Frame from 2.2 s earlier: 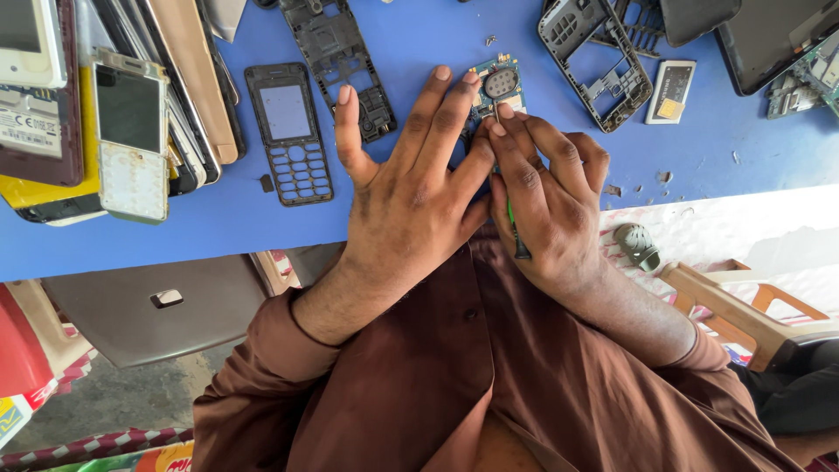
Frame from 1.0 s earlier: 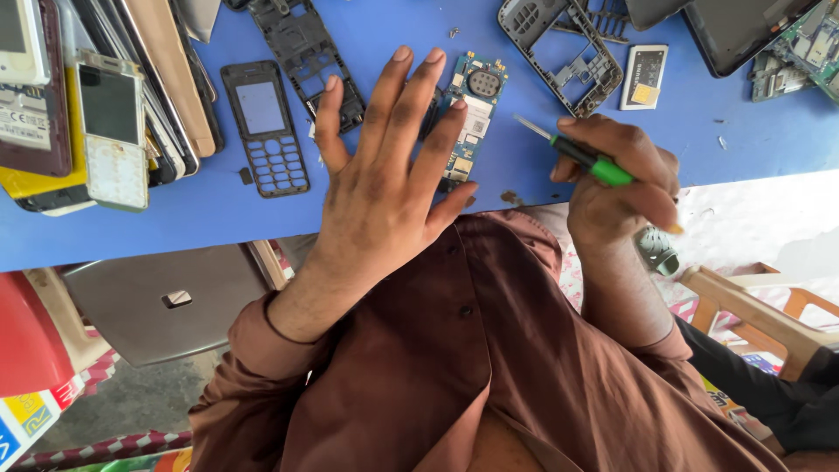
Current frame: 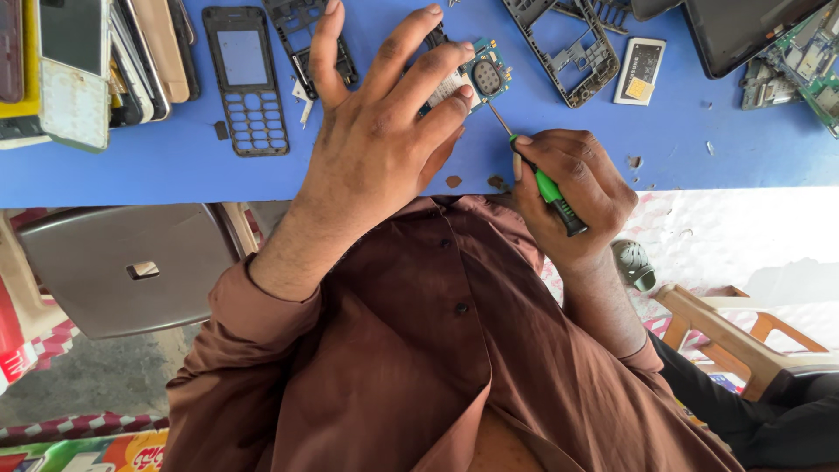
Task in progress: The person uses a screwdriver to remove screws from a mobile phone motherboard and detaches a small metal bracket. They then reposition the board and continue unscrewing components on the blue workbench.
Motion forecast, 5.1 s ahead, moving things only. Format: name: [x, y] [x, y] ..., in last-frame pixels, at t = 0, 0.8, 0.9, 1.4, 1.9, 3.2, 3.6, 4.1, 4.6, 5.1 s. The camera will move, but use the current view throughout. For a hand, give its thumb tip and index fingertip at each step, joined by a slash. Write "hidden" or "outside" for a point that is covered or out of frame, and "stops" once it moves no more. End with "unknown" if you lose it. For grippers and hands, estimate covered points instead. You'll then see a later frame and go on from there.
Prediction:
green and black screwdriver: [535, 168] [504, 165] [499, 164] [492, 168] [539, 160] [553, 175] [551, 175] [535, 168] [536, 170] [543, 166]
blue phone circuit board: [450, 94] [446, 94] [448, 92] [449, 84] [435, 87] [447, 99] stops
small black plastic bracket: [437, 39] [415, 36] stops
left hand: [461, 108]/[455, 115] [451, 105]/[448, 115] [451, 103]/[449, 111] [453, 95]/[447, 114] [452, 126]/[447, 99] [379, 171]/[353, 176] [382, 148]/[363, 128] [402, 156]/[373, 129] [399, 149]/[371, 130] [401, 157]/[371, 136]
right hand: [523, 155]/[529, 140] [490, 159]/[500, 127] [488, 156]/[499, 124] [488, 141]/[487, 129] [526, 137]/[527, 115] [546, 167]/[542, 139] [541, 163]/[540, 139] [520, 156]/[522, 134] [518, 156]/[520, 138] [529, 152]/[537, 129]

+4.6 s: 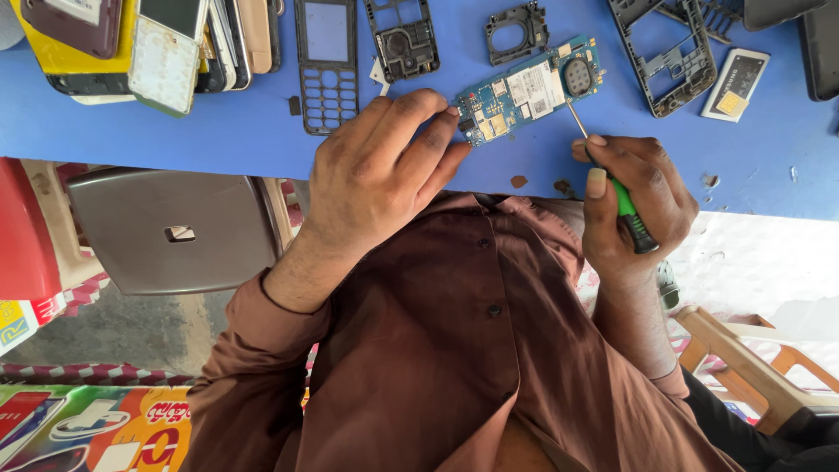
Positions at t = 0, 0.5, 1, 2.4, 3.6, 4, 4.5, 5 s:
green and black screwdriver: [610, 177] [618, 174] [642, 174] [569, 172] [589, 170] [583, 168] [585, 165] [568, 166]
small oval black speaker: [577, 76] [577, 75] [576, 74] [558, 69] stops
left hand: [467, 141]/[445, 118] [468, 149]/[445, 124] [498, 155]/[493, 98] [510, 118]/[543, 85] [518, 115]/[545, 84] [523, 108]/[543, 82] [531, 110]/[543, 82] [536, 107]/[547, 79]
right hand: [594, 161]/[595, 142] [605, 157]/[615, 135] [618, 155]/[634, 144] [562, 150]/[575, 125] [581, 146]/[593, 133] [569, 145]/[583, 129] [573, 144]/[590, 126] [560, 137]/[566, 127]

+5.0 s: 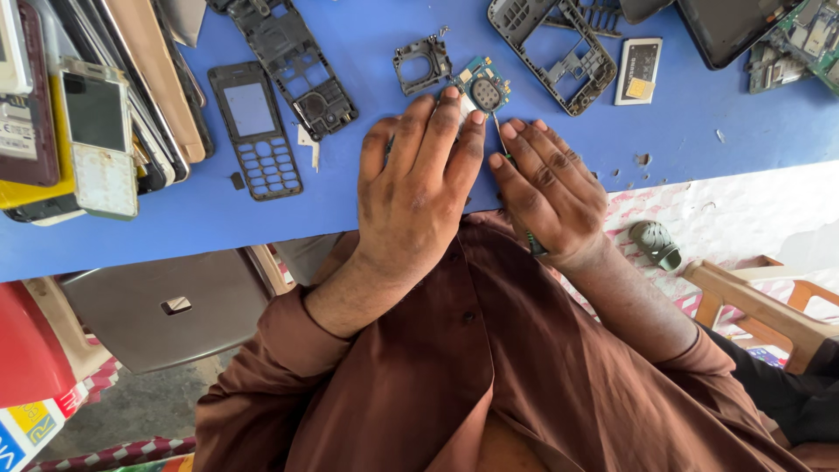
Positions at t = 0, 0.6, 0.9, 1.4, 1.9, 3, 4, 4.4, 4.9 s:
green and black screwdriver: [514, 184] [534, 190] [525, 191] [520, 186] [507, 185] [531, 211] [515, 191] [508, 190] [502, 195]
blue phone circuit board: [454, 113] [454, 114] [454, 117] [454, 113] [451, 108] [455, 133] [453, 119] [455, 112] [452, 119]
left hand: [471, 135]/[473, 109] [471, 135]/[472, 113] [469, 138]/[474, 115] [467, 136]/[472, 110] [468, 135]/[465, 111] [464, 151]/[477, 126] [468, 141]/[468, 123] [461, 134]/[467, 118] [467, 143]/[471, 116]
right hand: [501, 157]/[501, 150] [514, 154]/[517, 149] [511, 161]/[513, 154] [499, 184]/[506, 151] [501, 167]/[494, 131] [509, 182]/[515, 162] [502, 171]/[498, 146] [504, 154]/[496, 137] [505, 155]/[493, 140]

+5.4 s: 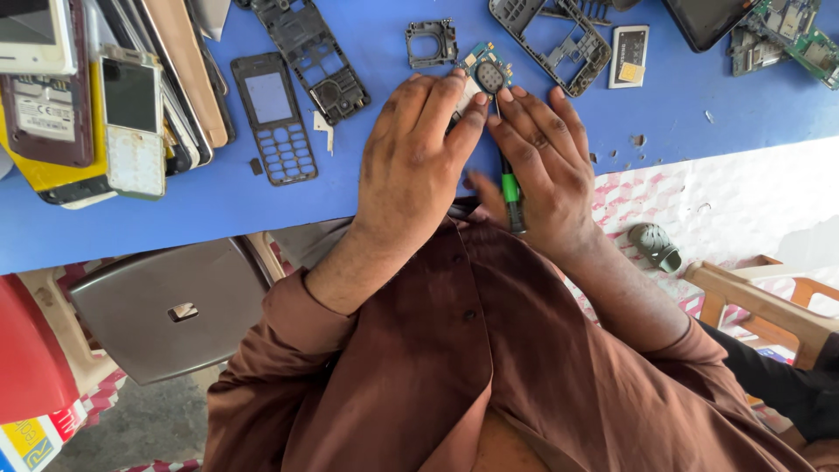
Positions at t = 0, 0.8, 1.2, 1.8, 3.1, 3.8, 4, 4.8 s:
green and black screwdriver: [507, 170] [514, 165] [530, 156] [515, 141] [516, 132] [535, 157] [533, 159] [568, 152]
small oval black speaker: [489, 76] [489, 76] [489, 76] [489, 76] [490, 72] [489, 95] [487, 97] [483, 91]
left hand: [475, 121]/[475, 97] [472, 124]/[478, 102] [469, 128]/[474, 104] [469, 118]/[475, 91] [473, 122]/[476, 101] [484, 124]/[477, 80] [482, 116]/[481, 71] [496, 119]/[481, 55]
right hand: [480, 163]/[500, 118] [510, 186]/[515, 142] [520, 157]/[536, 130] [511, 145]/[520, 104] [512, 130]/[521, 107] [520, 145]/[530, 119] [519, 150]/[528, 121] [547, 136]/[559, 117]

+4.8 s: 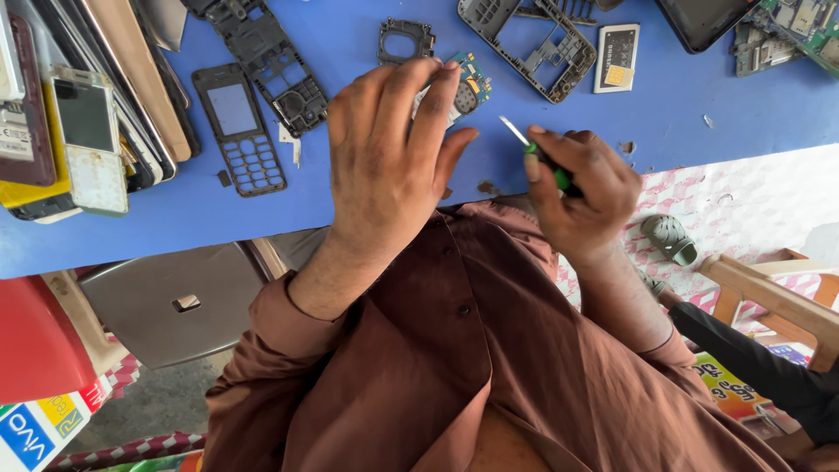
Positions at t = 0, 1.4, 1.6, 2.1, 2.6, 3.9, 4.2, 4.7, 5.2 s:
green and black screwdriver: [552, 168] [665, 141] [607, 114] [576, 107] [502, 101] [535, 105] [545, 118] [552, 111] [549, 107]
blue phone circuit board: [439, 102] [441, 102] [441, 101] [433, 105] [432, 125] [459, 145] [469, 149] [473, 138] [472, 127]
small oval black speaker: [464, 97] hidden hidden [436, 83] [398, 117] [442, 138] [452, 120] [443, 114] [445, 95]
small black plastic bracket: [406, 43] [406, 43] [406, 43] [406, 43] [387, 74] [421, 108] [420, 109] stops
left hand: [473, 133]/[452, 68] [461, 77]/[442, 72] [462, 80]/[447, 67] [424, 78]/[419, 67] [357, 118]/[378, 111] [403, 143]/[409, 130] [424, 119]/[423, 108] [420, 119]/[429, 95] [411, 111]/[394, 66]
right hand: [531, 149]/[542, 130] [676, 158]/[646, 116] [605, 121]/[586, 91] [500, 120]/[529, 94] [453, 178]/[471, 80] [489, 164]/[512, 108] [493, 144]/[517, 121] [493, 129]/[517, 110] [487, 115]/[511, 99]

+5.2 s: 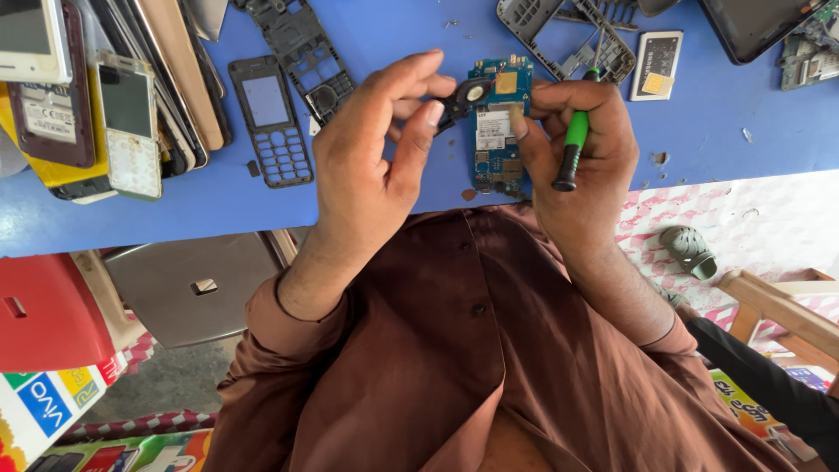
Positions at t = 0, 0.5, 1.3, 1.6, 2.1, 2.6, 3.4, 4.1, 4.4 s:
green and black screwdriver: [582, 111] [576, 125] [562, 138] [542, 155] [521, 149] [521, 149] [511, 147] [606, 119] [611, 120]
blue phone circuit board: [501, 127] [504, 128] [494, 114] [493, 114] [493, 115] [492, 111] [495, 107] [501, 94] [501, 94]
small oval black speaker: [473, 93] [474, 78] [461, 77] [458, 75] [458, 74] [454, 71] [451, 65] [463, 45] [471, 53]
left hand: [442, 107]/[430, 61] [446, 154]/[414, 94] [423, 138]/[408, 90] [424, 137]/[409, 92] [421, 142]/[405, 91] [424, 137]/[406, 91] [420, 134]/[401, 88] [477, 79]/[444, 16] [490, 61]/outside
right hand: [516, 115]/[543, 101] [514, 131]/[535, 104] [505, 136]/[519, 115] [501, 160]/[493, 142] [491, 158]/[491, 151] [502, 150]/[485, 133] [476, 163]/[475, 132] [565, 107]/[561, 103] [574, 106]/[569, 102]

